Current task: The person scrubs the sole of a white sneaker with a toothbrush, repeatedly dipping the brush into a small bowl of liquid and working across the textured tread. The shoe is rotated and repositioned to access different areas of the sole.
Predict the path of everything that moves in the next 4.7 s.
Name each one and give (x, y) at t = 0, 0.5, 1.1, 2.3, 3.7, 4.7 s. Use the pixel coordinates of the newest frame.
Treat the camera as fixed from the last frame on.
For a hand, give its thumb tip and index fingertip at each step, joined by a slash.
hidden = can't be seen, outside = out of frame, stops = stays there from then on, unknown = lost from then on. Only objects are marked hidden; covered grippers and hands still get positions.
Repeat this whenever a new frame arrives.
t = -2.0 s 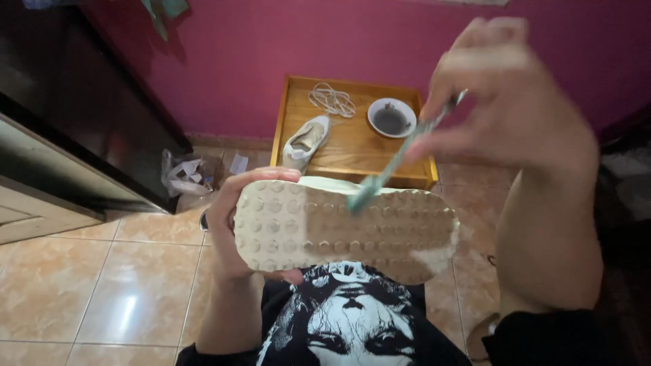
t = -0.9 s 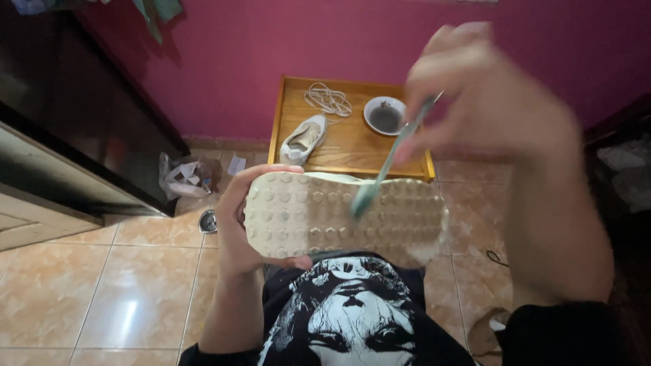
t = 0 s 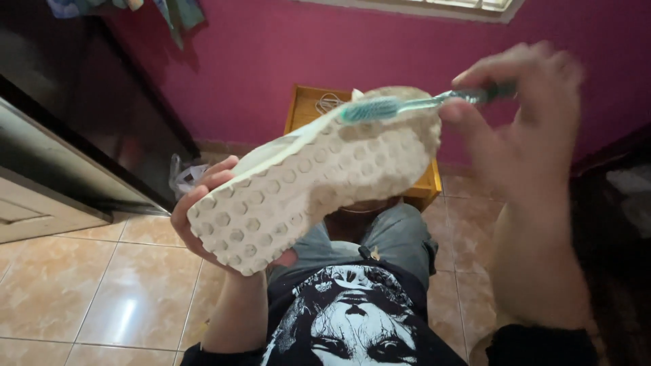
white sneaker: (315, 175) (279, 160) (291, 151) (310, 162) (298, 159) (298, 156)
teal toothbrush: (429, 103) (322, 167) (342, 173) (366, 173) (374, 189) (363, 173)
left hand: (292, 263)/(201, 194) (296, 234)/(180, 217) (306, 227)/(199, 200) (307, 223)/(236, 184) (302, 221)/(216, 176) (282, 224)/(212, 162)
right hand: (438, 98)/(467, 83) (352, 194)/(337, 173) (365, 200)/(357, 177) (383, 198)/(370, 173) (392, 216)/(384, 190) (380, 205)/(367, 173)

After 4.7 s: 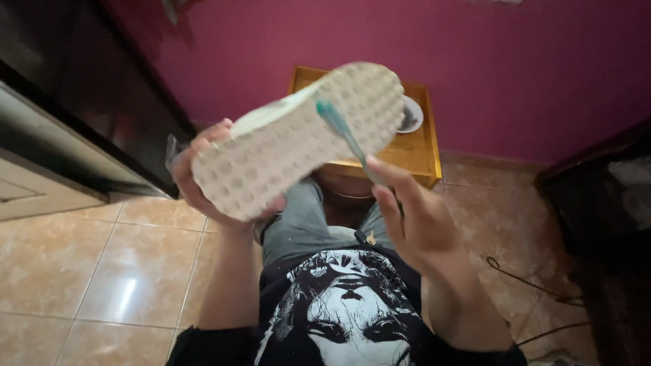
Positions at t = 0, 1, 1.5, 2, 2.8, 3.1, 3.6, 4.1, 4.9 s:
white sneaker: (295, 140) (290, 141) (323, 155) (321, 162) (336, 161) (325, 155) (340, 175) (334, 177) (305, 148)
teal toothbrush: (362, 160) (404, 223) (417, 198) (419, 184) (404, 196) (393, 188) (401, 181) (421, 192) (409, 200)
left hand: (276, 211)/(203, 144) (265, 220)/(175, 156) (290, 230)/(216, 158) (291, 235)/(215, 165) (330, 233)/(260, 165) (319, 217)/(243, 159) (328, 233)/(273, 153) (319, 235)/(258, 155) (292, 218)/(208, 152)
right hand: (379, 193)/(367, 160) (417, 249)/(414, 224) (417, 232)/(423, 204) (428, 222)/(431, 196) (419, 227)/(412, 205) (413, 223)/(409, 197) (415, 219)/(413, 191) (441, 228)/(433, 203) (432, 231)/(422, 206)

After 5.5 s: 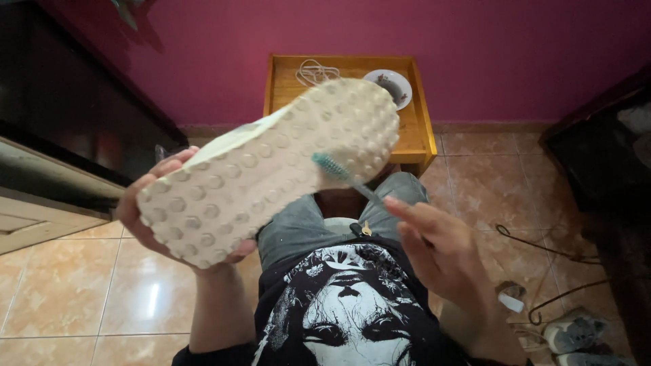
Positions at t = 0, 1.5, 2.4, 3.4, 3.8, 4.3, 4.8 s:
white sneaker: (271, 168) (266, 171) (209, 126) (231, 88) (238, 88) (226, 120) (229, 158)
teal toothbrush: (374, 198) (375, 188) (335, 144) (334, 5) outside (368, 4) (378, 51)
left hand: (255, 248)/(149, 189) (238, 250)/(146, 181) (199, 205)/(92, 154) (208, 163)/(108, 102) (226, 164)/(117, 104) (215, 205)/(95, 141) (210, 244)/(93, 181)
right hand: (402, 232)/(390, 203) (396, 220)/(391, 198) (363, 170)/(348, 146) (349, 0)/outside outside (377, 0)/outside (387, 45)/(388, 40)

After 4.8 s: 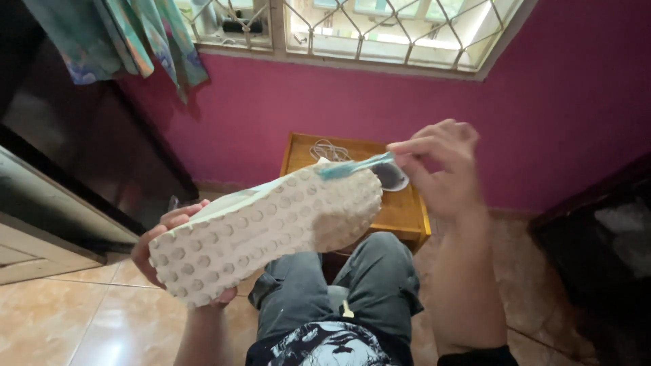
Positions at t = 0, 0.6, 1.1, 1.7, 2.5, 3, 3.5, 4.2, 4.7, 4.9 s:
white sneaker: (264, 228) (266, 237) (296, 203) (300, 159) (285, 152) (292, 162) (281, 154) (346, 167) (365, 172) (360, 161)
teal toothbrush: (384, 159) (372, 174) (377, 148) (394, 110) (376, 86) (394, 103) (432, 97) (465, 134) (440, 120) (431, 129)
left hand: (238, 298)/(161, 236) (243, 308)/(171, 245) (270, 263)/(209, 198) (271, 198)/(221, 152) (251, 194)/(205, 141) (247, 198)/(212, 142) (263, 205)/(200, 150) (303, 197)/(283, 149) (355, 212)/(338, 157) (356, 199)/(329, 149)
right hand: (391, 155)/(393, 152) (379, 166)/(380, 170) (384, 151)/(380, 147) (399, 111)/(400, 108) (381, 84)/(381, 74) (397, 100)/(398, 99) (436, 106)/(434, 86) (446, 144)/(429, 160) (384, 189)/(408, 139) (378, 178)/(414, 146)

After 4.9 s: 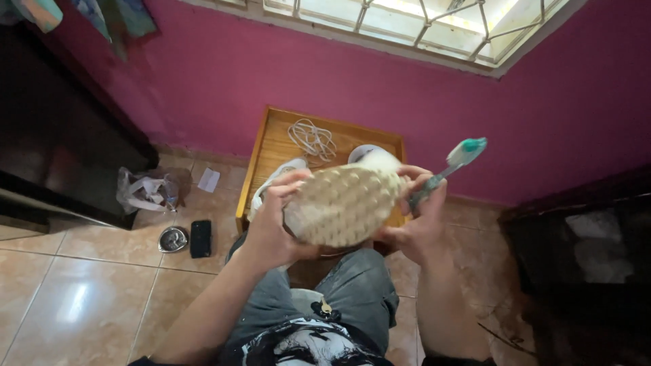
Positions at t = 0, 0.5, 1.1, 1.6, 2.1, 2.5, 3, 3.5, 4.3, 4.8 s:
white sneaker: (344, 203) (299, 168) (261, 158) (278, 156) (307, 173) (281, 166) (316, 190) (286, 181) (302, 191) (274, 178)
teal toothbrush: (439, 178) (325, 185) (334, 203) (360, 196) (350, 186) (389, 205) (346, 198) (363, 214) (345, 198) (355, 197)
left hand: (334, 248)/(306, 182) (284, 201)/(268, 156) (253, 199)/(213, 137) (271, 197)/(227, 137) (300, 212)/(268, 156) (281, 207)/(231, 155) (306, 229)/(271, 180) (286, 227)/(234, 168) (288, 230)/(261, 185) (262, 218)/(228, 171)
right hand: (364, 232)/(414, 192) (335, 201)/(330, 184) (346, 217)/(337, 202) (378, 208)/(367, 197) (363, 197)/(353, 186) (402, 225)/(397, 207) (361, 215)/(359, 200) (370, 227)/(368, 213) (359, 210)/(354, 198) (374, 205)/(362, 193)

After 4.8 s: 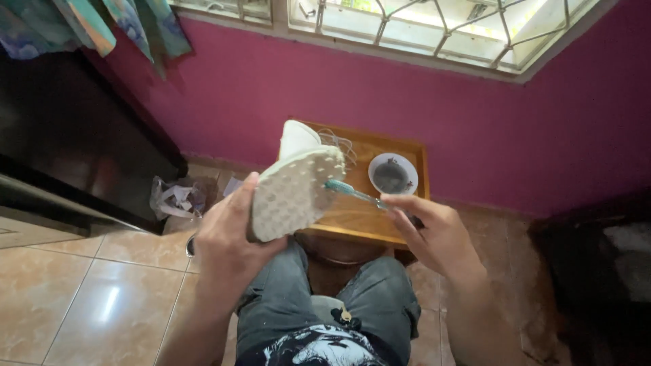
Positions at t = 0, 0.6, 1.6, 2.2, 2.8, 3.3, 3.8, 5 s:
white sneaker: (296, 185) (276, 178) (318, 199) (346, 207) (357, 232) (308, 211) (296, 200) (299, 181)
teal toothbrush: (374, 201) (355, 198) (385, 192) (410, 181) (421, 197) (416, 212) (379, 196) (396, 175)
left hand: (285, 223)/(254, 179) (265, 229)/(222, 170) (296, 241)/(274, 184) (318, 247)/(308, 188) (331, 269)/(320, 209) (294, 270)/(255, 200) (282, 263)/(233, 195) (283, 239)/(236, 175)
right hand: (393, 210)/(381, 198) (376, 210)/(365, 196) (402, 209)/(397, 192) (422, 171)/(427, 171) (431, 197)/(435, 190) (434, 216)/(437, 210) (397, 206)/(398, 200) (416, 182)/(411, 180)

